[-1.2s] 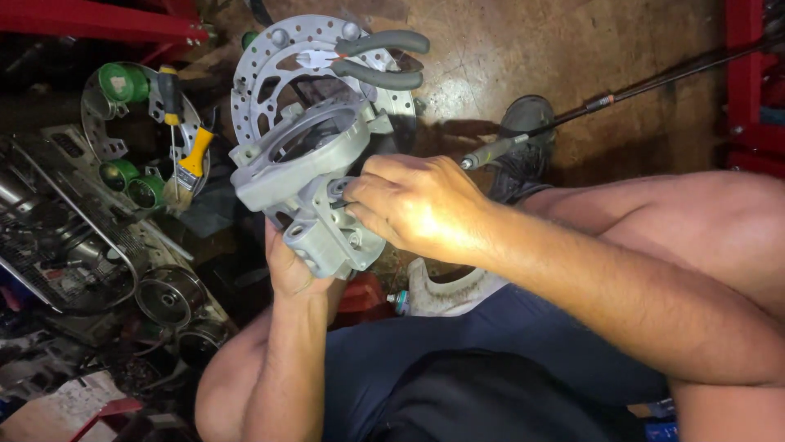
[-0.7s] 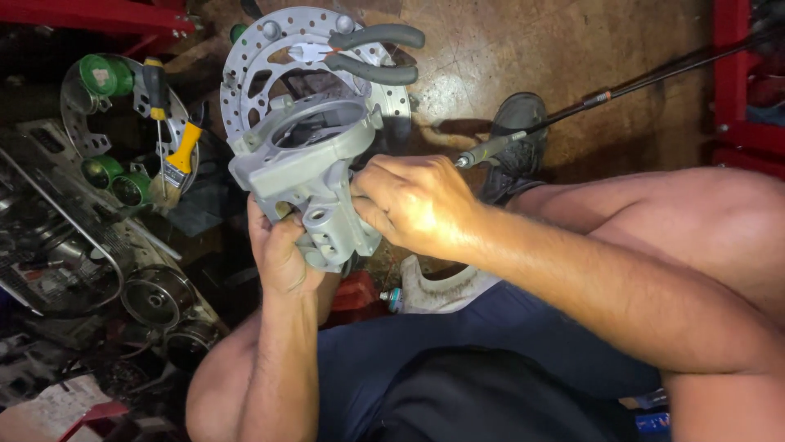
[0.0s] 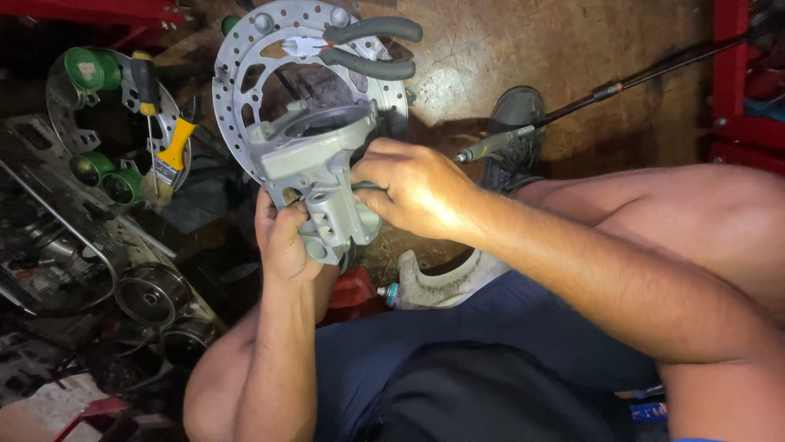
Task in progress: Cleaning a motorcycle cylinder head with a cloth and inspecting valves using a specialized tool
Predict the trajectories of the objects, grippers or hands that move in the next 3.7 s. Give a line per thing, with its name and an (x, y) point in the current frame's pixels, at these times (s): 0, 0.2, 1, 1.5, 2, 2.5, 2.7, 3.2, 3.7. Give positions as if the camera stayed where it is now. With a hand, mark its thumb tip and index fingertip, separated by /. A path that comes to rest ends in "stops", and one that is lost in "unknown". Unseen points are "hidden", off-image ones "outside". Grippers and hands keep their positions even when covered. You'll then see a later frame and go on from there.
grey aluminium cylinder head: (314, 174) (311, 169) (315, 166) (315, 166) (277, 161) (288, 134) (303, 134) (311, 134) (311, 138)
rotary tool handpiece with flexible shaft: (487, 146) (487, 146) (487, 146) (487, 146) (466, 153) (496, 170) stops
thin black tube: (365, 187) (365, 178) (372, 175) (371, 176) (361, 165) (381, 158) (389, 153) (395, 157) (397, 175)
left hand: (309, 201)/(291, 188) (303, 198)/(288, 188) (305, 189)/(294, 177) (306, 190)/(296, 176) (268, 188)/(246, 166) (267, 147)/(232, 121) (281, 152)/(245, 128) (304, 172)/(265, 140) (355, 207)/(334, 199)
right hand: (357, 193)/(358, 186) (353, 181)/(362, 176) (358, 180)/(366, 174) (353, 179)/(366, 177) (443, 182)/(442, 146) (478, 185)/(478, 173) (489, 186)/(488, 173) (494, 186)/(492, 167) (492, 185)/(494, 162)

